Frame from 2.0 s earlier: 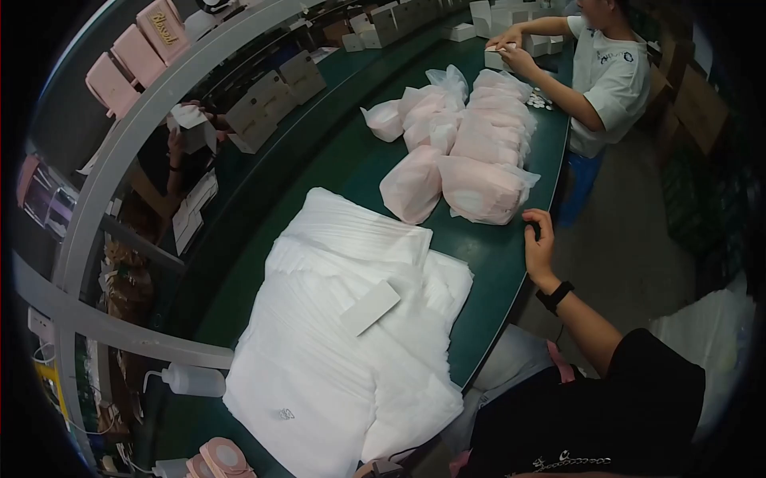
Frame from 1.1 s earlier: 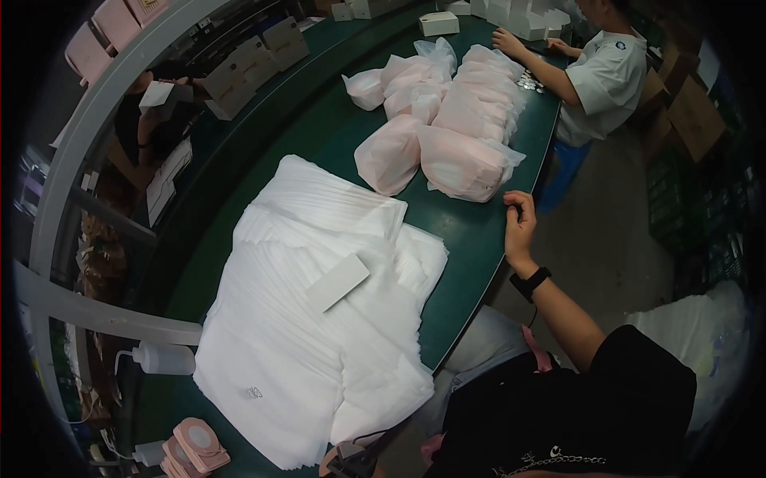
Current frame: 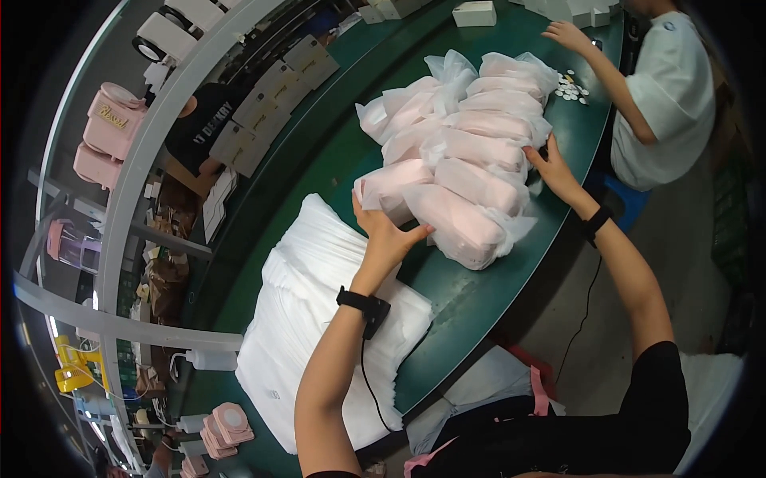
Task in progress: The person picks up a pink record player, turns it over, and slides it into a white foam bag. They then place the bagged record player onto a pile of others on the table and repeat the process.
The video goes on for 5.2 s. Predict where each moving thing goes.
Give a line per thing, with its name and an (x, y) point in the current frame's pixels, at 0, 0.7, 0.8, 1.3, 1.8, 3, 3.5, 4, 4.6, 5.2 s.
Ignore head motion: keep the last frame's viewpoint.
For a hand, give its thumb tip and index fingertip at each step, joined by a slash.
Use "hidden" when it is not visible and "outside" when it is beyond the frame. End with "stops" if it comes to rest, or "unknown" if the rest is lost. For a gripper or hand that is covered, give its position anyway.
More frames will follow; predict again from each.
pile of bagged pink record players: (461, 153) (459, 144) (452, 147) (451, 154) (423, 207) (465, 186) stops
pink record player: (232, 423) (232, 423) (232, 423) (232, 423) (232, 423) (295, 441) (364, 424) (403, 407) (406, 412) (465, 402)
white foam bag: hidden hidden hidden hidden hidden hidden hidden hidden (310, 419) (297, 428)
left hand: (433, 228)/(373, 184) (427, 195)/(376, 158) (426, 213)/(372, 173) (487, 264)/(454, 227) (432, 330)/(437, 293) (287, 454)/(275, 439) (368, 455)/(335, 422) (376, 459)/(335, 432) (343, 430)/(315, 421) (327, 441)/(324, 439)
right hand: (528, 147)/(541, 118) (539, 135)/(543, 120) (549, 151)/(552, 130) (496, 210)/(484, 170) (452, 299)/(439, 262) (337, 455)/(331, 406) (372, 444)/(366, 408) (401, 415)/(382, 413) (398, 421)/(374, 439) (460, 416)/(436, 403)

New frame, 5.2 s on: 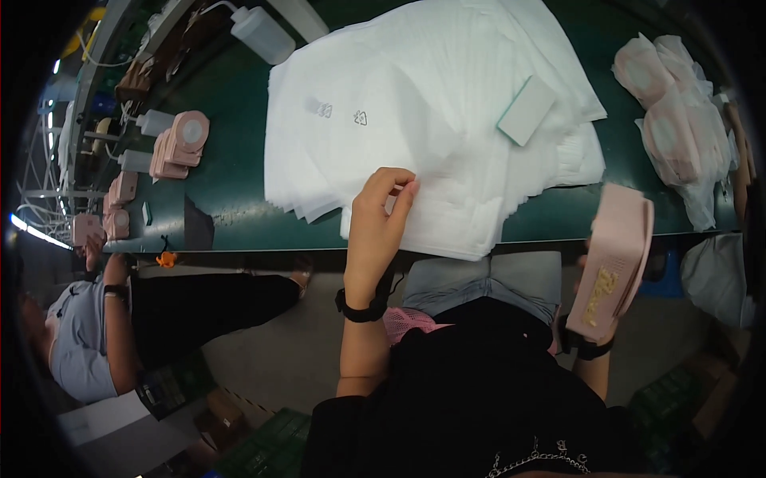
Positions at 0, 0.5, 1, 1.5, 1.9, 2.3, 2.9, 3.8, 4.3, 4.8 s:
pink record player: (613, 263) (540, 213) (565, 298) (528, 251) (488, 243) (468, 262) (498, 319) (546, 238) (667, 168) (657, 160)
white foam bag: (383, 137) (439, 140) (477, 161) (470, 204) (432, 226) (469, 243) (517, 308) (552, 233) (668, 168) (658, 161)
left hand: (418, 192)/(414, 186) (501, 201)/(503, 194) (516, 177)/(513, 171) (536, 241)/(531, 231) (549, 308)/(548, 298) (409, 286)/(408, 273) (462, 239)/(471, 195) (603, 237)/(600, 185) (569, 127)/(572, 82) unknown
right hand: (631, 272)/(603, 238) (606, 225)/(543, 198) (632, 269)/(570, 245) (565, 272)/(568, 211) (523, 294)/(525, 238) (492, 323)/(494, 276) (569, 329)/(587, 316) (621, 266)/(602, 228) (694, 193)/(717, 180) (683, 222)/(699, 217)

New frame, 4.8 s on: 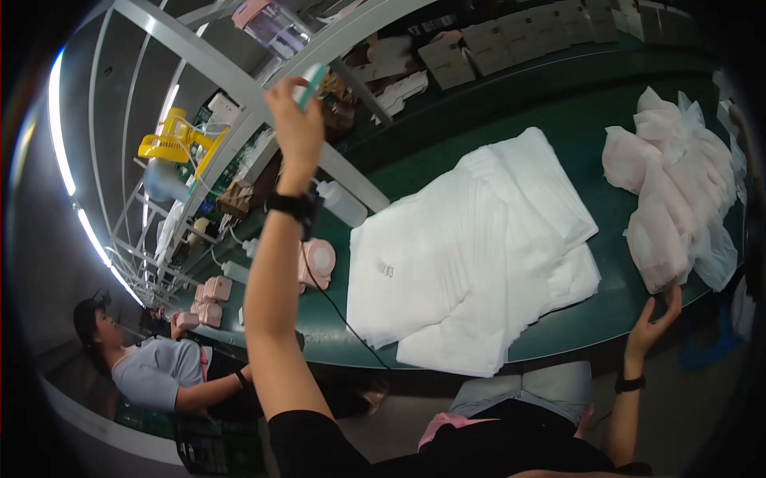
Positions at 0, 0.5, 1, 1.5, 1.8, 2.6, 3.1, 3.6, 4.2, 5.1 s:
flat white and teal slab: (311, 85) (305, 36) hidden hidden hidden hidden hidden hidden hidden hidden
pink record player: (316, 263) (316, 263) (316, 263) (313, 268) (341, 291) (480, 332) (482, 336) (538, 309) (555, 324) (535, 372)
white foam bag: hidden hidden hidden hidden hidden hidden hidden (426, 290) (431, 302) (443, 327)
left hand: (314, 96)/(301, 82) (328, 35)/(298, 25) (341, 150)/(329, 136) (321, 277)/(315, 259) (338, 312)/(324, 289) (469, 333)/(449, 306) (472, 336)/(451, 311) (418, 326)/(410, 308) (433, 328)/(435, 330) (440, 326)/(450, 319)
right hand: (660, 301)/(678, 287) (656, 304)/(663, 285) (648, 315)/(655, 298) (648, 317)/(656, 302) (666, 320)/(674, 305) (486, 361)/(510, 313) (494, 356)/(512, 317) (548, 317)/(518, 318) (567, 331)/(553, 311) (564, 348)/(535, 344)

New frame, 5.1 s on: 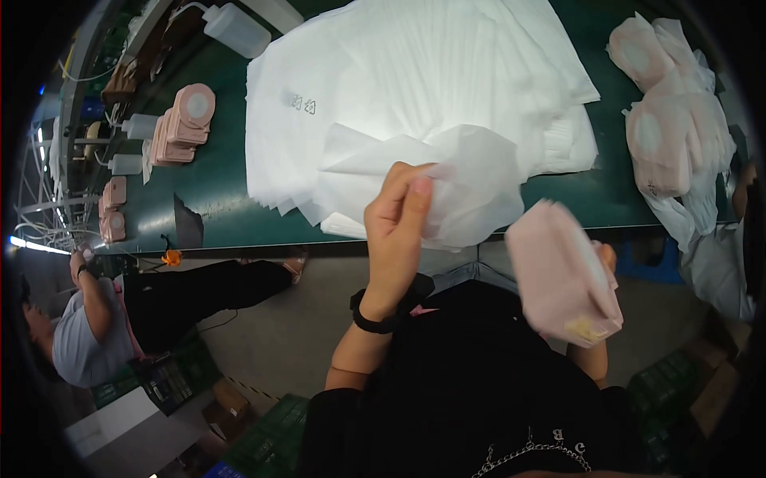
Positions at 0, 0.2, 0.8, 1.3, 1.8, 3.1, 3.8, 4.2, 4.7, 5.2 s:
pink record player: (564, 274) (530, 225) (525, 209) (408, 254) (525, 326) (659, 155) (659, 135) stops
pink record player: (193, 112) (193, 112) (193, 112) (193, 112) (193, 112) (182, 124) (260, 136) (445, 185) (605, 151) (565, 157)
white foam bag: (425, 185) (413, 195) (487, 170) (397, 242) (554, 300) (659, 152) (661, 135) stops
left hand: (423, 183)/(438, 169) (472, 219)/(482, 200) (513, 287)/(532, 272) (311, 288)/(319, 270) (458, 268)/(455, 159) (170, 79)/(154, 76) (203, 166)/(173, 135) (384, 181)/(387, 115) (363, 169)/(347, 139) (381, 169)/(366, 139)
right hand: (607, 247)/(565, 229) (583, 233)/(542, 217) (551, 262)/(557, 210) (491, 291)/(494, 229) (571, 309)/(577, 290) (678, 164)/(708, 143) (659, 199)/(680, 171) (497, 291)/(546, 169) (664, 237)/(660, 176) (658, 245)/(633, 181)

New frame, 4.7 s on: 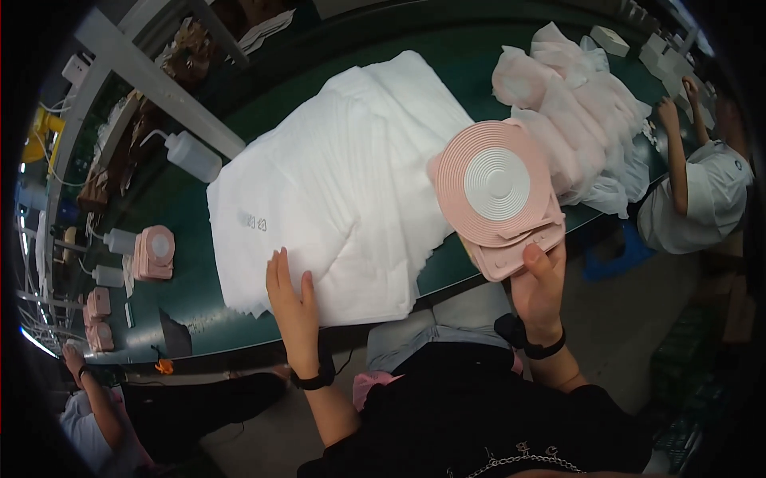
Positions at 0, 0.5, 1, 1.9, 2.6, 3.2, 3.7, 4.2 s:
pink record player: (498, 197) (468, 218) (527, 251) (409, 265) (400, 249) (397, 259) (405, 258) (455, 244)
white foam bag: (299, 233) (299, 233) (286, 264) (302, 258) (321, 248) (312, 252) (313, 255) (342, 267)
left hand: (306, 276)/(290, 256) (320, 274)/(303, 254) (324, 303)/(309, 292) (358, 302)/(367, 298) (375, 284)/(377, 268) (373, 282)/(364, 260) (388, 287)/(385, 280) (347, 284)/(349, 280)
right hand: (536, 247)/(533, 198) (532, 256)/(507, 216) (526, 310)/(479, 287) (451, 303)/(415, 257) (449, 282)/(416, 247) (444, 287)/(410, 254) (449, 275)/(409, 257) (494, 265)/(467, 225)

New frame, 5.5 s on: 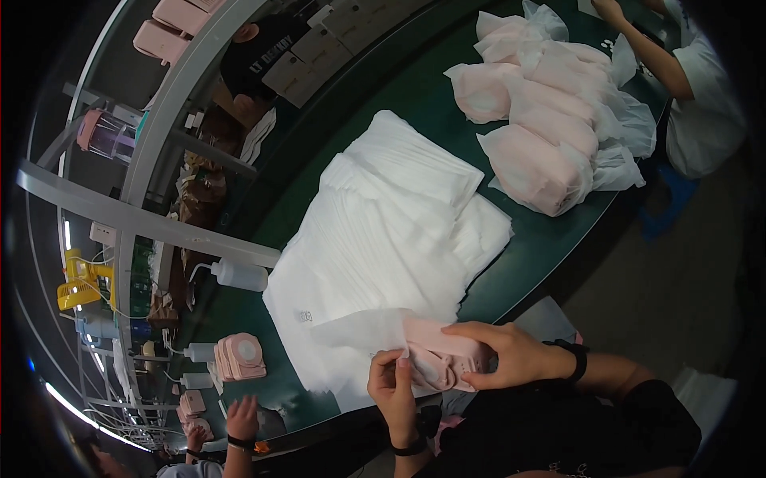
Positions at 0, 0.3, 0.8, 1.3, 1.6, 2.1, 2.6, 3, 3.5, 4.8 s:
pink record player: (440, 355) (428, 319) (405, 356) (364, 447) (429, 434) (390, 417) (430, 401) (437, 377) (436, 375) (515, 275)
white foam bag: (377, 347) (386, 319) (394, 351) (362, 444) (423, 428) (394, 409) (428, 395) (433, 374) (432, 373) (513, 274)
left hand: (404, 356)/(406, 356) (439, 377)/(435, 375) (359, 386)/(361, 386) (296, 466)/(297, 458) (352, 382)/(353, 363) (375, 414)/(366, 397) (433, 409)/(429, 398) (417, 404)/(387, 366) (438, 384)/(422, 360) (273, 388)/(252, 380)
right hand: (469, 370)/(453, 323) (466, 328)/(456, 294) (424, 375)/(420, 334) (398, 447)/(385, 445) (424, 447)/(417, 440) (435, 365)/(433, 354) (453, 404)/(436, 387) (454, 372)/(450, 335) (445, 382)/(441, 344) (518, 279)/(503, 226)

